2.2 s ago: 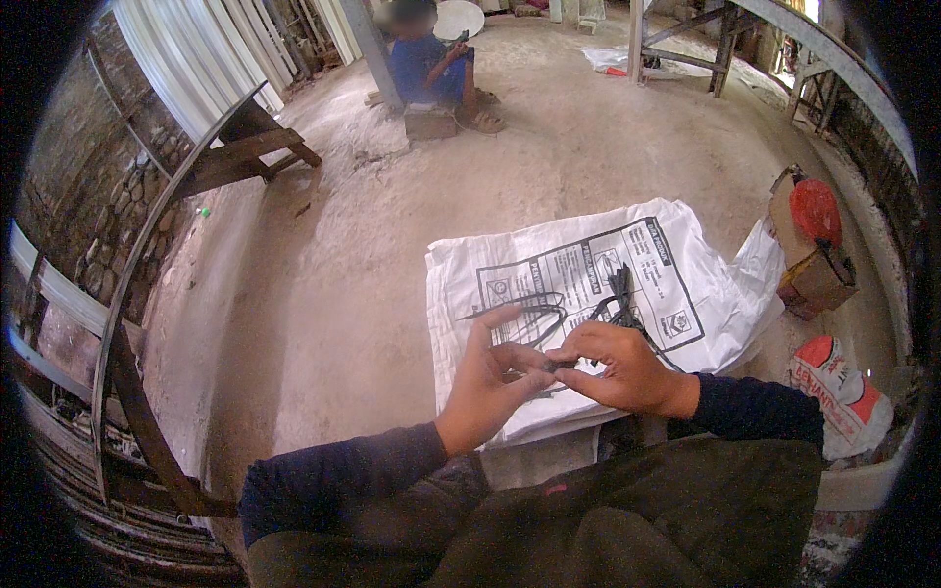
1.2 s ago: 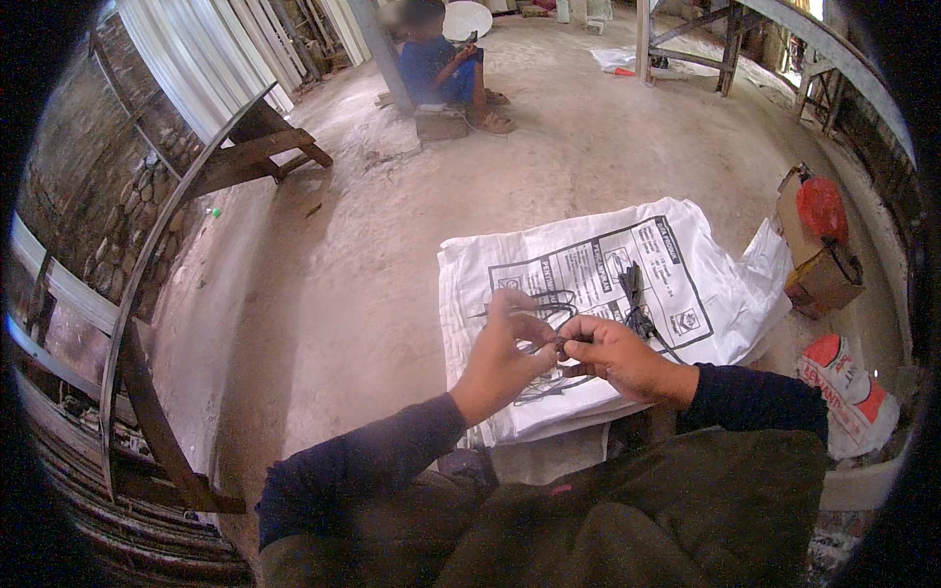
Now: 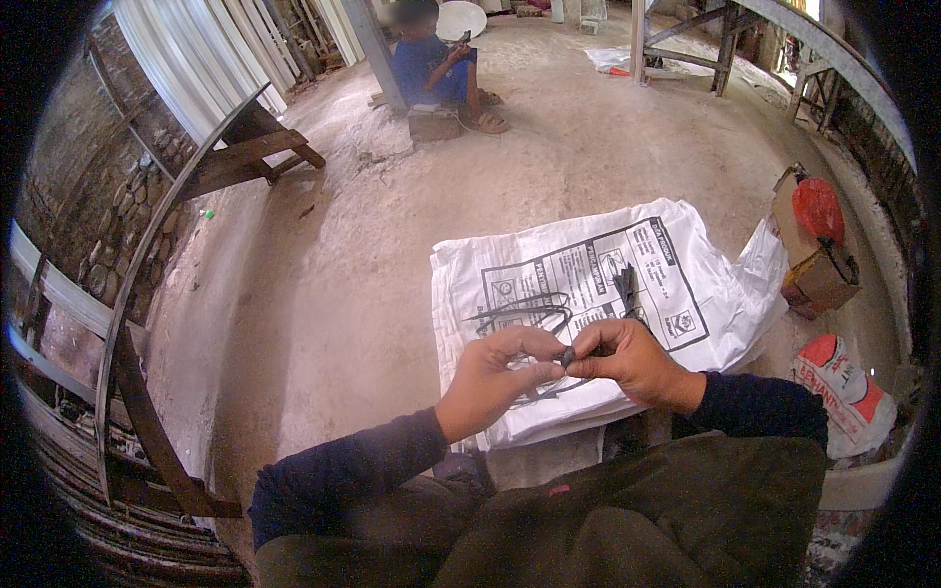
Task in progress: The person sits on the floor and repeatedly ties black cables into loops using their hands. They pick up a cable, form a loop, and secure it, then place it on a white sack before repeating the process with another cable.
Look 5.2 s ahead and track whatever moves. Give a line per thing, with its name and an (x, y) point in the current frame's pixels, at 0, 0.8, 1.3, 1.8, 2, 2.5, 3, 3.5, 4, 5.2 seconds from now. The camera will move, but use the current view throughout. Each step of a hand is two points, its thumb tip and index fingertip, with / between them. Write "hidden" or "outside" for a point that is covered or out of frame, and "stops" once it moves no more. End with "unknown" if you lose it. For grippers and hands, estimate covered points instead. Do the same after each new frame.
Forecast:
black cable strip: (568, 356) (553, 336) (561, 366) (561, 376) (565, 385) (573, 384) (558, 389) (566, 359) (582, 340) (586, 391)
left hand: (557, 372)/(558, 357) (537, 329)/(538, 329) (552, 380)/(553, 364) (542, 396)/(538, 385) (538, 410)/(534, 397) (538, 430)/(537, 414) (545, 393)/(537, 325) (561, 383)/(555, 371) (539, 359)/(529, 366) (564, 442)/(552, 424)
right hand: (573, 373)/(577, 360) (568, 353)/(568, 343) (566, 374)/(569, 355) (561, 383)/(567, 364) (568, 392)/(587, 370) (589, 405)/(606, 384) (578, 384)/(571, 374) (576, 361)/(577, 355) (613, 336)/(587, 323) (598, 357)/(576, 348)

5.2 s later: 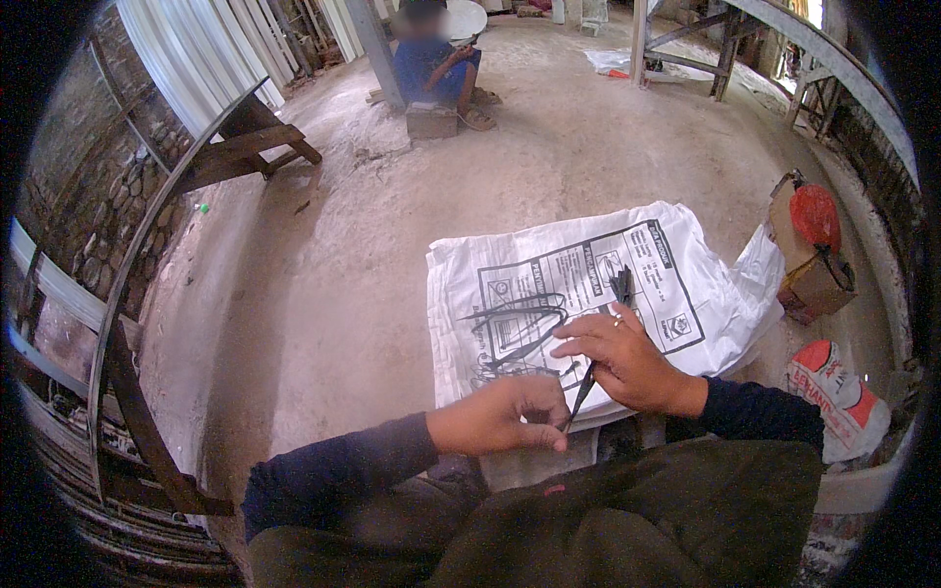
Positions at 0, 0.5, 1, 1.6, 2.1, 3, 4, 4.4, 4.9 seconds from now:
black cable strip: (582, 392) (556, 344) (553, 392) (588, 396) (556, 339) (581, 390) (556, 386) (586, 381) (585, 362)
left hand: (561, 444)/(549, 425) (499, 336)/(492, 334) (518, 354)/(512, 348) (560, 423)/(557, 414) (510, 343)/(500, 342) (555, 439)/(551, 428) (521, 350)/(512, 348) (559, 396)/(559, 393) (568, 424)/(558, 414)
right hand: (595, 358)/(572, 349) (581, 363)/(577, 364) (594, 440)/(571, 426) (585, 366)/(588, 356) (588, 361)/(589, 359) (595, 351)/(594, 344) (586, 423)/(573, 413) (582, 351)/(595, 348) (586, 339)/(582, 334)

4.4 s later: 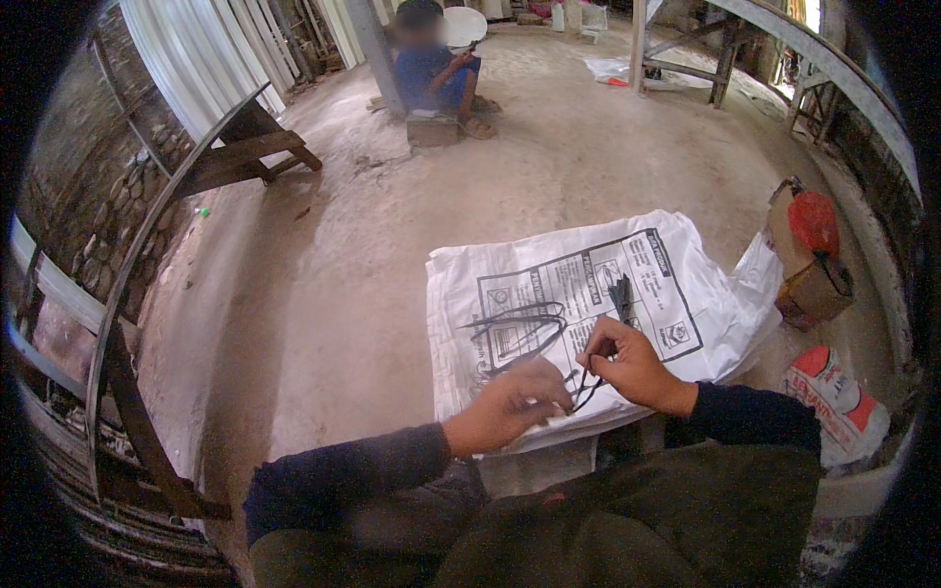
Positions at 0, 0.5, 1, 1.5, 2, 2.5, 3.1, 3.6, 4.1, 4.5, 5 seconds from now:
black cable strip: (585, 390) (584, 371) (563, 387) (583, 377) (578, 372) (549, 405) (543, 390) (523, 385) stops
left hand: (558, 405)/(558, 401) (567, 433)/(557, 423) (507, 353)/(505, 356) (550, 407)/(554, 404) (545, 401)/(541, 401) (486, 407)/(479, 411) (497, 387)/(496, 389) (466, 353)/(463, 357) (481, 392)/(477, 392) (482, 402)/(480, 399) (480, 354)/(476, 320)
right hand: (581, 360)/(594, 357) (585, 348)/(581, 343) (601, 400)/(582, 404) (591, 353)/(601, 348) (598, 358)/(605, 353) (594, 424)/(613, 405) (585, 406)/(596, 397) (569, 402)/(575, 403) (558, 400)/(568, 386) (562, 340)/(563, 336) (558, 298)/(550, 297)

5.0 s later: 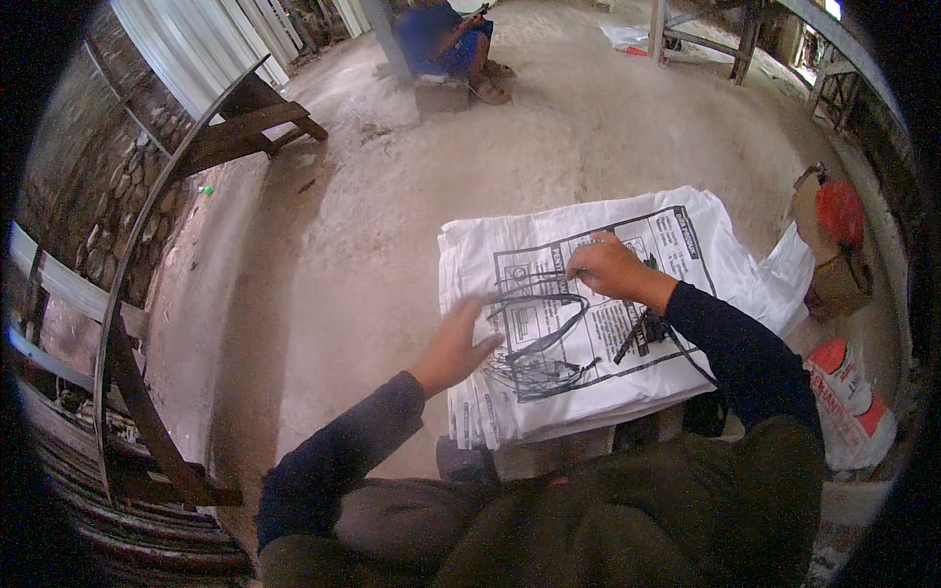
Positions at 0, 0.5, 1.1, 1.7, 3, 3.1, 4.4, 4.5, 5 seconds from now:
black cable strip: (541, 276) (544, 319) (618, 356) (568, 412) (542, 366) (542, 367) (560, 379) (560, 379) (572, 392)
left hand: (499, 340)/(495, 303) (477, 332)/(490, 327) (541, 428)/(541, 407) (554, 397)/(550, 396) (557, 391)/(561, 361) (552, 386)/(558, 355) (575, 410)/(581, 370) (576, 411)/(583, 373) (580, 419)/(590, 399)
right hand: (583, 279)/(575, 278) (606, 338)/(592, 326) (660, 399)/(648, 396) (590, 445)/(586, 428) (597, 428)/(598, 424) (597, 422)/(600, 419) (595, 415)/(598, 416) (594, 415)/(597, 416) (596, 411)/(573, 415)

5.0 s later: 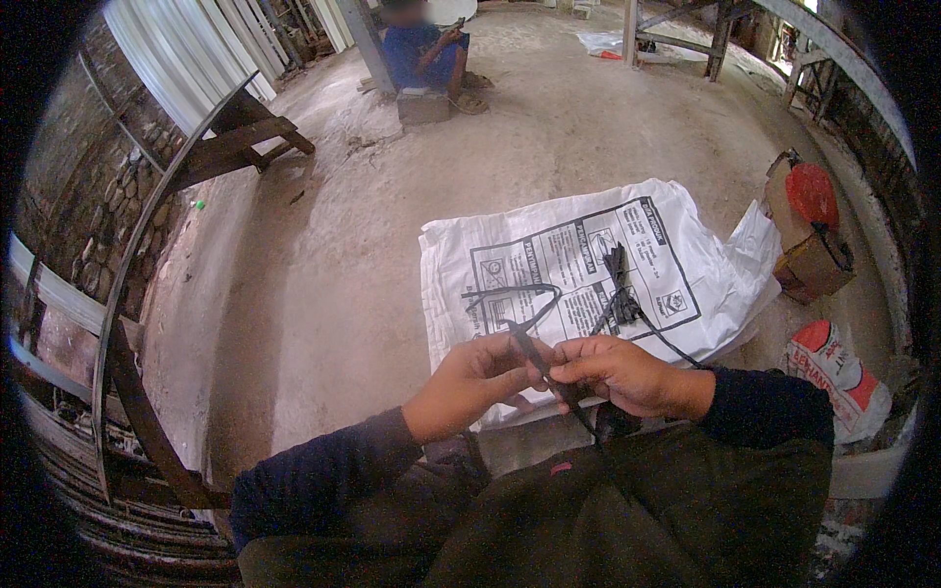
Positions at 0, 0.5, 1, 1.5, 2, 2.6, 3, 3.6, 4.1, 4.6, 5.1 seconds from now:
black cable strip: (534, 356) (528, 349) (516, 348) (519, 347) (525, 352) (532, 351) (535, 352) (534, 357) (533, 378) (514, 362) (396, 321)
black cable strip: hidden hidden hidden hidden hidden hidden hidden hidden (561, 349) (568, 362) (654, 306)
left hand: (537, 374)/(548, 358) (536, 365)/(537, 359) (537, 369)/(536, 369) (529, 362)/(532, 366) (535, 370)/(537, 378) (536, 373)/(537, 377) (536, 381)/(530, 384) (539, 385)/(534, 383) (505, 344)/(509, 345) (510, 341)/(512, 341) (386, 258)/(383, 276)
right hand: (553, 368)/(535, 376) (551, 383)/(550, 369) (547, 384)/(543, 378) (553, 376)/(547, 377) (555, 385)/(553, 384) (556, 378)/(556, 375) (555, 381)/(557, 372) (557, 377)/(563, 369) (573, 347)/(576, 349) (585, 327)/(585, 330) (652, 299)/(655, 305)

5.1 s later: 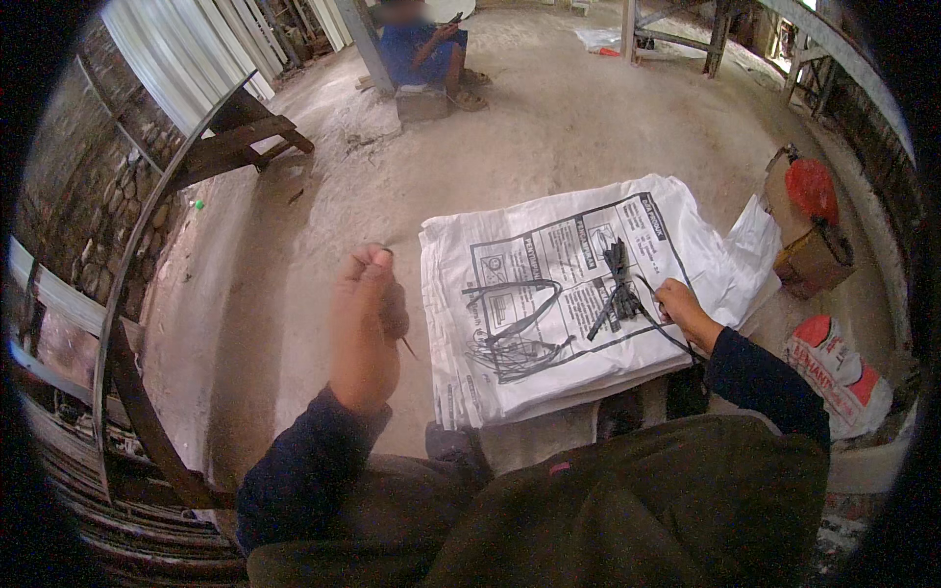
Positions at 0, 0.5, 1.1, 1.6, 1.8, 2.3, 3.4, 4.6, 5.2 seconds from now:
black cable strip: (397, 316) (471, 302) (545, 305) (573, 250) (650, 222) (527, 226) (500, 274) (523, 261) (565, 309)
black cable strip: (654, 301) (624, 351) (616, 370) (616, 370) (616, 370) hidden hidden hidden hidden
left hand: (386, 253)/(384, 271) (468, 303)/(468, 304) (477, 311)/(476, 304) (440, 288)/(440, 286) (446, 288)/(445, 286) (533, 337)/(530, 339) (516, 337)/(526, 344) (517, 340)/(510, 341) (539, 369)/(521, 353)
right hand: (653, 294)/(656, 300) (612, 300)/(614, 295) (595, 287)/(593, 316) (734, 235)/(705, 236) (801, 223)/(767, 196) (552, 357)/(547, 357) (552, 371)/(542, 359) (551, 356)/(548, 357) (558, 372)/(552, 362)

